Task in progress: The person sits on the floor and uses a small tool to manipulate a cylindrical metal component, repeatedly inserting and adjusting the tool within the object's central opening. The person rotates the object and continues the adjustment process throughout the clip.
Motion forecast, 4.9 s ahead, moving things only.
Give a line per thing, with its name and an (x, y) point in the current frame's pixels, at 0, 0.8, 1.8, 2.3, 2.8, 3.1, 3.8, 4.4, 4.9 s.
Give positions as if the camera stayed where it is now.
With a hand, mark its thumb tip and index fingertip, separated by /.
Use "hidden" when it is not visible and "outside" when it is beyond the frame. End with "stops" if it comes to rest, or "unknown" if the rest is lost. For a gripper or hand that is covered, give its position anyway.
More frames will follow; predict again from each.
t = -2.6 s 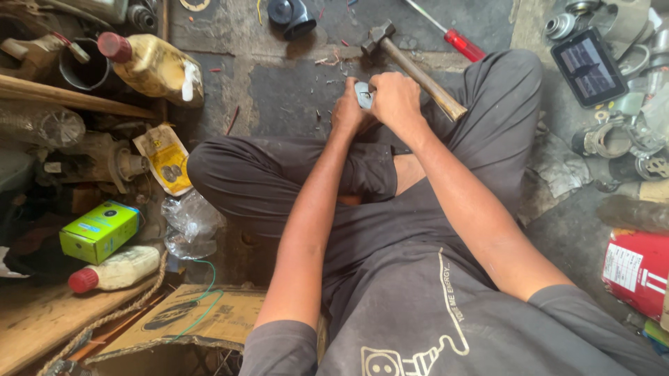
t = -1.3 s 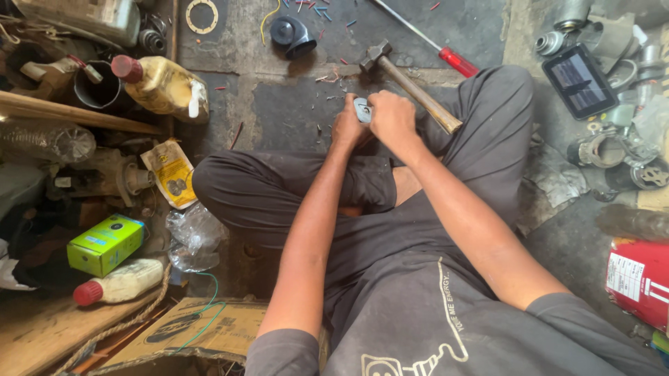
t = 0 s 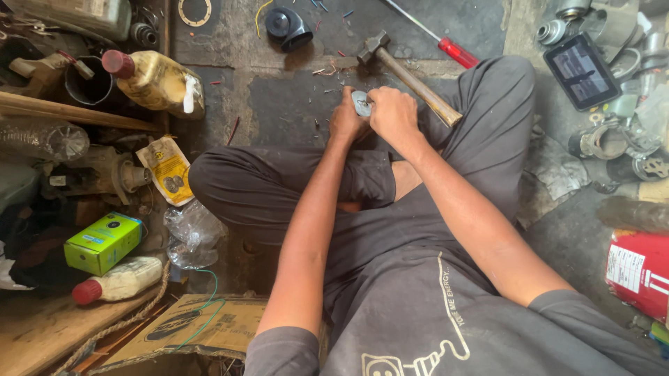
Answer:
right hand: (376, 104)/(373, 101) (375, 108)/(372, 105) (374, 118)/(371, 114) (373, 121)/(372, 121) (375, 117)/(375, 112) (377, 117)/(376, 115) (382, 118)/(380, 116) (384, 116)/(383, 114) (385, 118)/(386, 116)

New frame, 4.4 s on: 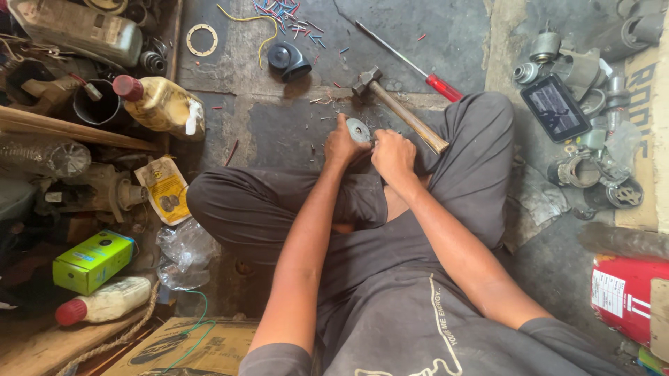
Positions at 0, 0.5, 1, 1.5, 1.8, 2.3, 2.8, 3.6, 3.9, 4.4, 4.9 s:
round grey metal component: (358, 132) (359, 130) (360, 130) (359, 130) (359, 131) (361, 131) (357, 145) (360, 139) stops
left hand: (370, 145)/(345, 118) (370, 143)/(346, 116) (371, 144)/(347, 117) (372, 144)/(347, 117) (371, 144)/(347, 116) (373, 144)/(349, 115) (371, 155)/(335, 133) (375, 147)/(345, 132) stops
right hand: (377, 143)/(377, 141) (379, 145)/(380, 143) (382, 141)/(381, 138) (382, 143)/(381, 140) (382, 141)/(380, 139) (383, 140)/(381, 136) (386, 136)/(386, 125) (378, 142)/(372, 139) (377, 142)/(373, 139) (375, 136)/(370, 133) (374, 138)/(368, 134)

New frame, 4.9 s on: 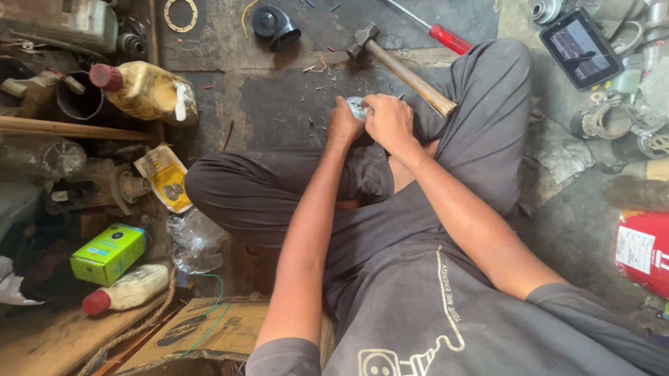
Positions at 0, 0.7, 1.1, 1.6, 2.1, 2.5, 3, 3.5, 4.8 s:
left hand: (370, 111)/(343, 103) (367, 113)/(343, 101) (369, 113)/(341, 91) stops

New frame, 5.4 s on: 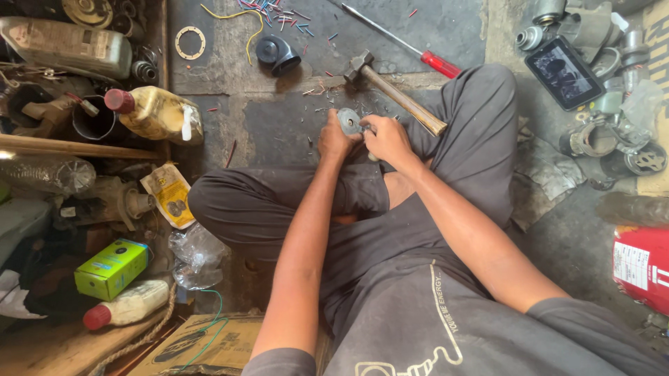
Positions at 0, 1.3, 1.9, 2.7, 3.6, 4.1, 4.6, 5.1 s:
left hand: (361, 134)/(336, 111) (362, 124)/(332, 114) (362, 126)/(332, 112) (353, 122)/(330, 95) (361, 124)/(338, 100) stops

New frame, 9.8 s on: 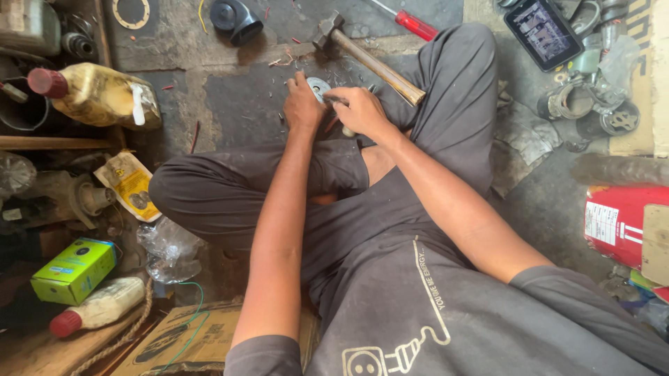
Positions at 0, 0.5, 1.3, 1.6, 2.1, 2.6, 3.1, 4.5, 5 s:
round grey metal component: (318, 91) (316, 88) (318, 90) (318, 89) (317, 88) (319, 97) (316, 112) hidden hidden
left hand: (328, 99)/(301, 71) (330, 97)/(300, 72) (332, 98)/(302, 70) (331, 98)/(302, 71) (331, 99)/(302, 72) (331, 104)/(301, 81) (332, 117)/(299, 97) (299, 90)/(309, 62) (303, 87)/(307, 57)
right hand: (335, 102)/(325, 91) (338, 97)/(327, 87) (337, 99)/(327, 89) (341, 99)/(331, 93) (338, 97)/(329, 89) (338, 104)/(329, 94) (330, 115)/(324, 103) (348, 109)/(341, 98) (349, 110)/(342, 99)

